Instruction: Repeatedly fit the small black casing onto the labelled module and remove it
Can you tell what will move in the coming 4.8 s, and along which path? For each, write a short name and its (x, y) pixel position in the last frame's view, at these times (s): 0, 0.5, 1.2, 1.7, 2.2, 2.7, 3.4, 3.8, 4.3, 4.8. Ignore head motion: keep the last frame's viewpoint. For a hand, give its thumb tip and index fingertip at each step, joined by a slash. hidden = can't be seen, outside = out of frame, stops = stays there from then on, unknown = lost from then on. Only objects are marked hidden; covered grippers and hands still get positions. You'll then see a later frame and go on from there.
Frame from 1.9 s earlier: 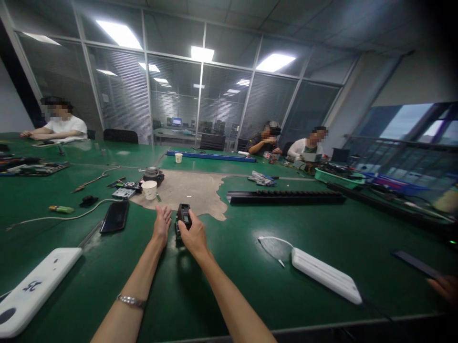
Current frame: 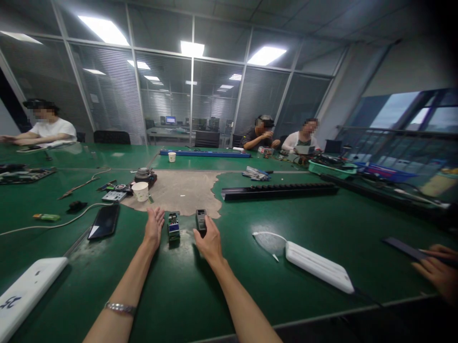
small black casing: (201, 221) (194, 216) (170, 223) (171, 223) (197, 211) (204, 219) (201, 221) (179, 216) (171, 217) (168, 225)
right hand: (198, 229)/(206, 214) (192, 225)/(198, 209) (166, 233)/(173, 216) (166, 234)/(175, 217) (195, 217)/(202, 206) (203, 226)/(208, 214) (199, 230)/(204, 215) (177, 225)/(183, 209) (166, 225)/(173, 212) (161, 237)/(172, 217)

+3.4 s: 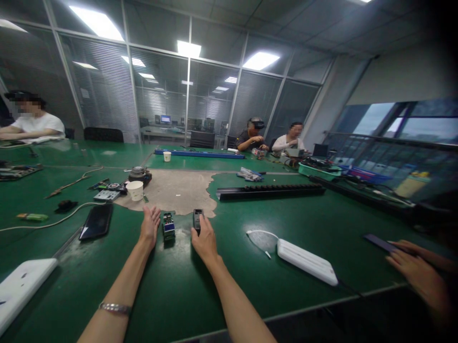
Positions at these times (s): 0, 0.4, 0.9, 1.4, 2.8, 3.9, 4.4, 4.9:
small black casing: (198, 220) (176, 215) (168, 216) (165, 224) (199, 223) (164, 222) (165, 222) (176, 208)
right hand: (195, 229)/(201, 215) (174, 224)/(180, 208) (163, 224)/(170, 211) (158, 237)/(169, 217) (194, 230)/(205, 215) (160, 227)/(167, 218) (157, 231)/(170, 213) (176, 216)/(181, 202)

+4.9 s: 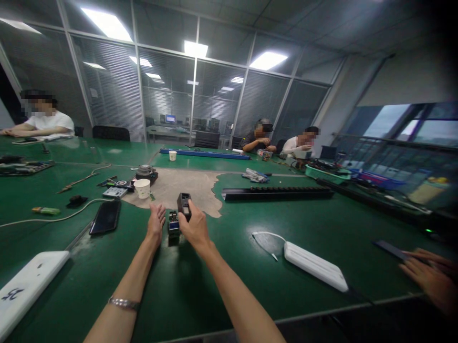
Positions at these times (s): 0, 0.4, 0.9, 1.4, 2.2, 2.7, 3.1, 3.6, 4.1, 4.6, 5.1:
small black casing: (184, 206) (207, 219) (206, 221) (189, 213) (171, 221) (172, 218) (202, 213) (204, 220) (193, 216) (171, 217) (171, 220)
right hand: (183, 214)/(189, 200) (206, 227)/(211, 214) (203, 229)/(212, 213) (188, 222)/(194, 206) (166, 232)/(175, 215) (167, 225)/(174, 212) (199, 219)/(205, 206) (201, 227)/(210, 212) (194, 222)/(196, 209) (168, 224)/(173, 213) (164, 227)/(172, 216)

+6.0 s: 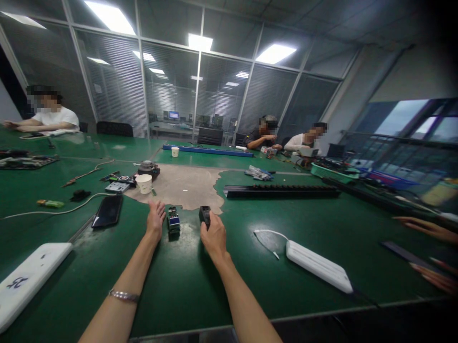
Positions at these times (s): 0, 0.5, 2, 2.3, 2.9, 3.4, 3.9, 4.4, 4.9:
small black casing: (205, 216) (204, 218) (170, 218) (172, 216) (205, 215) (206, 217) (184, 207) (172, 214) (173, 216)
right hand: (206, 223)/(211, 211) (204, 227)/(210, 210) (165, 227)/(176, 210) (169, 221)/(176, 210) (204, 222)/(210, 210) (202, 224)/(210, 210) (185, 216)/(188, 202) (168, 223)/(173, 213) (166, 227)/(177, 209)

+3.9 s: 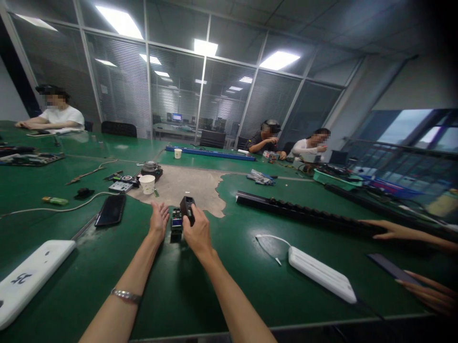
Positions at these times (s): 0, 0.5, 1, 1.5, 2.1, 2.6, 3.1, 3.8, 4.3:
small black casing: (188, 209) (175, 216) (176, 217) (201, 207) (213, 219) (207, 215) (176, 213) (176, 217) (206, 212)
right hand: (188, 218)/(192, 204) (171, 225)/(176, 214) (169, 228)/(180, 210) (199, 215)/(205, 201) (210, 226)/(220, 211) (206, 221)/(210, 209) (173, 220)/(177, 210) (172, 228)/(180, 210) (206, 218)/(211, 206)

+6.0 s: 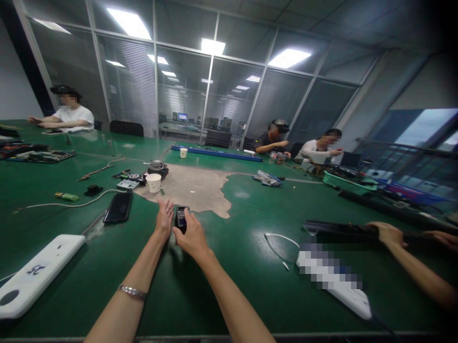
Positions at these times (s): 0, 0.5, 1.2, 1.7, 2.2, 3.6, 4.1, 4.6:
small black casing: (181, 219) (182, 214) (215, 218) (215, 218) (189, 210) (205, 206) (213, 218) (212, 217)
right hand: (176, 230)/(186, 210) (178, 221)/(185, 209) (214, 225)/(218, 213) (213, 227)/(219, 212) (187, 217)/(192, 204) (202, 213)/(208, 200) (209, 224)/(217, 211) (210, 224)/(214, 211)

